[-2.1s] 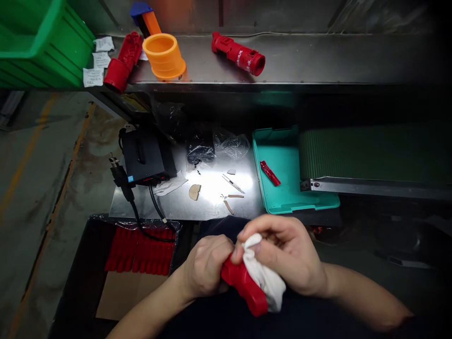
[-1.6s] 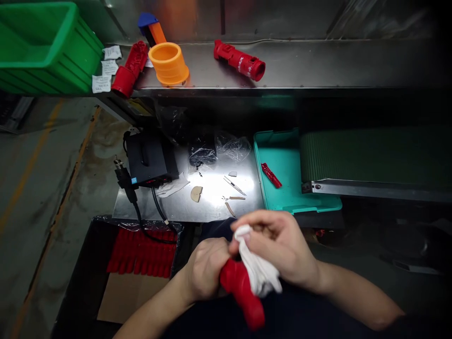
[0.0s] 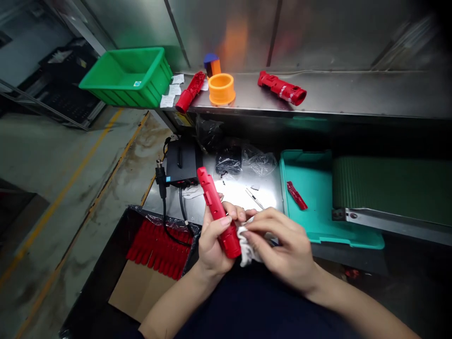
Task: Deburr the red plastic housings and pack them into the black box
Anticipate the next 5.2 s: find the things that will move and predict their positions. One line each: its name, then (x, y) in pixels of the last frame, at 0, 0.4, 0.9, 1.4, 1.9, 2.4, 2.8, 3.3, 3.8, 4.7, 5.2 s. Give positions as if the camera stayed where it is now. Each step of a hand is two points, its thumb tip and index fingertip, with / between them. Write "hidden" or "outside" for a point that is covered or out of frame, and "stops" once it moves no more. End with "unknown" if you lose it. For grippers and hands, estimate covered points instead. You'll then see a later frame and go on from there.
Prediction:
red plastic housing: (218, 213) (223, 216) (236, 230) (222, 236) (199, 229) (222, 234) (232, 241) (254, 244) (253, 241) (254, 251) (262, 280)
white wiping cloth: (247, 247) (265, 248) (255, 221) (247, 231) (238, 219) stops
small whitish pad: (255, 187) (255, 187) (255, 187) (255, 187) (258, 191) (261, 194) (262, 196) (286, 221) (266, 220) (263, 221) (292, 266)
left hand: (232, 219)/(226, 200) (238, 230)/(231, 199) (256, 256)/(245, 216) (237, 250)/(234, 226) (211, 218)/(207, 217) (236, 220)/(227, 223) (248, 221)/(237, 227) (274, 237)/(260, 234) (266, 245)/(260, 243) (265, 252)/(260, 247) (266, 285)/(268, 266)
right hand: (247, 236)/(244, 236) (264, 235)/(264, 234) (249, 203)/(245, 189) (241, 207)/(235, 209) (248, 185)/(251, 182) (260, 197)/(263, 192) (255, 195)/(257, 193) (281, 225)/(279, 220) (277, 224)/(263, 223) (273, 225)/(261, 226) (287, 271)/(276, 268)

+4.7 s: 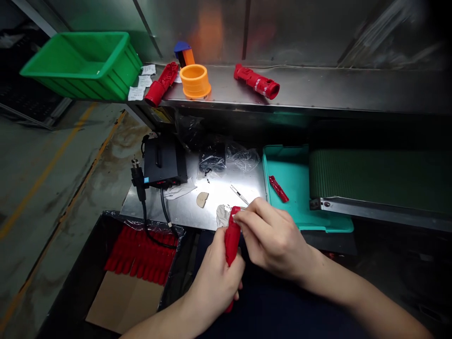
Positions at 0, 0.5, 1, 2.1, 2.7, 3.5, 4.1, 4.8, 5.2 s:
red plastic housing: (232, 249) (237, 278) (242, 292) (248, 279) (228, 269) (193, 264) (167, 260) stops
small whitish pad: (236, 218) (258, 262) (262, 249) (254, 263) (219, 249) (143, 243) (147, 226) (158, 218) (185, 223)
left hand: (242, 248)/(238, 244) (242, 282)/(242, 263) (241, 288)/(235, 275) (236, 275)/(242, 269) (220, 267)/(223, 261) unknown
right hand: (246, 221)/(235, 223) (254, 268)/(242, 265) (253, 252)/(248, 263) (257, 258)/(249, 273) (224, 247)/(218, 259) (158, 253)/(152, 259) (153, 233)/(144, 231) (159, 225)/(152, 227) (179, 216)/(180, 224)

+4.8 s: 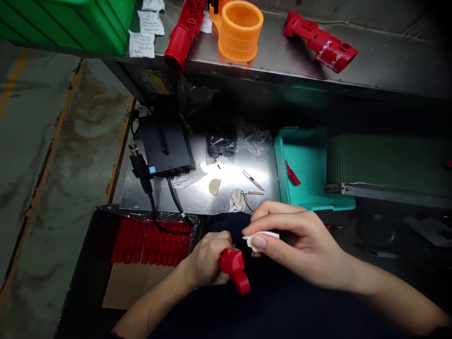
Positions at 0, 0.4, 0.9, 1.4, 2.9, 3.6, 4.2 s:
red plastic housing: (234, 268) (233, 268) (221, 225) (274, 239) (348, 274) (346, 261) (350, 257)
slim utility knife: (254, 181) (254, 181) (252, 179) (281, 172) (437, 278) (426, 272) (431, 275)
left hand: (235, 260)/(230, 262) (238, 257)/(232, 255) (239, 218)/(222, 204) (294, 238)/(270, 205) (335, 234)/(361, 257) (402, 306)/(364, 249) (408, 296)/(370, 243)
right hand: (250, 244)/(241, 247) (244, 221)/(243, 229) (253, 182)/(255, 177) (275, 175)/(280, 177) (415, 286)/outside (380, 272)/(403, 276) (380, 268)/(407, 274)

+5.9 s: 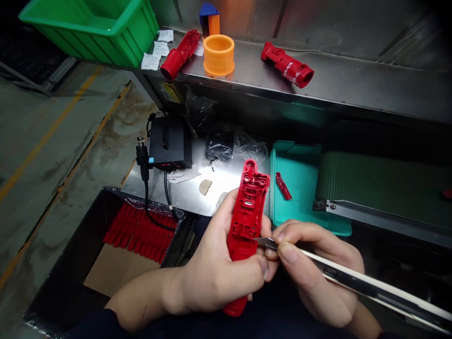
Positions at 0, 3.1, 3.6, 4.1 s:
red plastic housing: (245, 233) (201, 270) (194, 264) (209, 192)
slim utility knife: (353, 280) hidden (332, 282) (275, 207)
left hand: (278, 265)/(265, 225) (263, 249)/(246, 193) (283, 249)/(234, 188) (229, 192)/(220, 179)

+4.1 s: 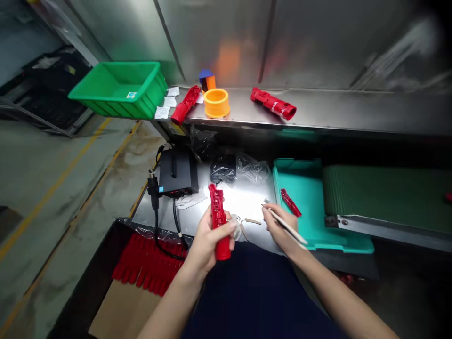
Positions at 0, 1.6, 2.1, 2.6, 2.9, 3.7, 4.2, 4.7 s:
red plastic housing: (220, 221) (305, 310) (309, 334) (307, 336) (305, 313) (199, 258) (166, 237) (174, 234)
slim utility knife: (286, 227) (255, 213) stops
red-handled screwdriver: hidden hidden outside outside (373, 329) hidden hidden hidden
left hand: (238, 220)/(228, 207) (321, 334)/(306, 296) outside/(307, 319) (292, 332)/(308, 318) (310, 323)/(304, 294) (207, 257)/(207, 242) (170, 237)/(175, 224) (179, 226)/(171, 219)

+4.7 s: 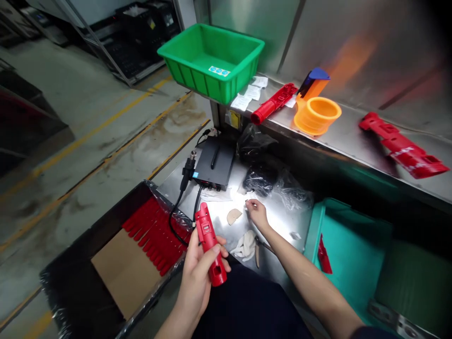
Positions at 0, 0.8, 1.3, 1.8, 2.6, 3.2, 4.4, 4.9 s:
red plastic housing: (210, 244) (266, 248) (257, 243) (259, 242) (251, 226) (243, 224) (239, 222) (247, 226)
small black insert: (246, 202) (289, 271) (259, 270) (263, 271) (265, 261) (257, 253) (260, 255) (259, 261)
left hand: (220, 241)/(208, 221) (285, 267)/(280, 235) (261, 248)/(267, 218) (263, 255)/(269, 223) (260, 261)/(252, 215) (255, 252)/(247, 214) (257, 259)/(247, 215) (257, 257)/(254, 220)
right hand: (242, 200)/(241, 200) (290, 280)/(293, 267) (265, 279)/(258, 259) (268, 283)/(263, 270) (264, 271)/(271, 255) (264, 263)/(266, 242) (257, 259)/(262, 243) (261, 256)/(264, 241)

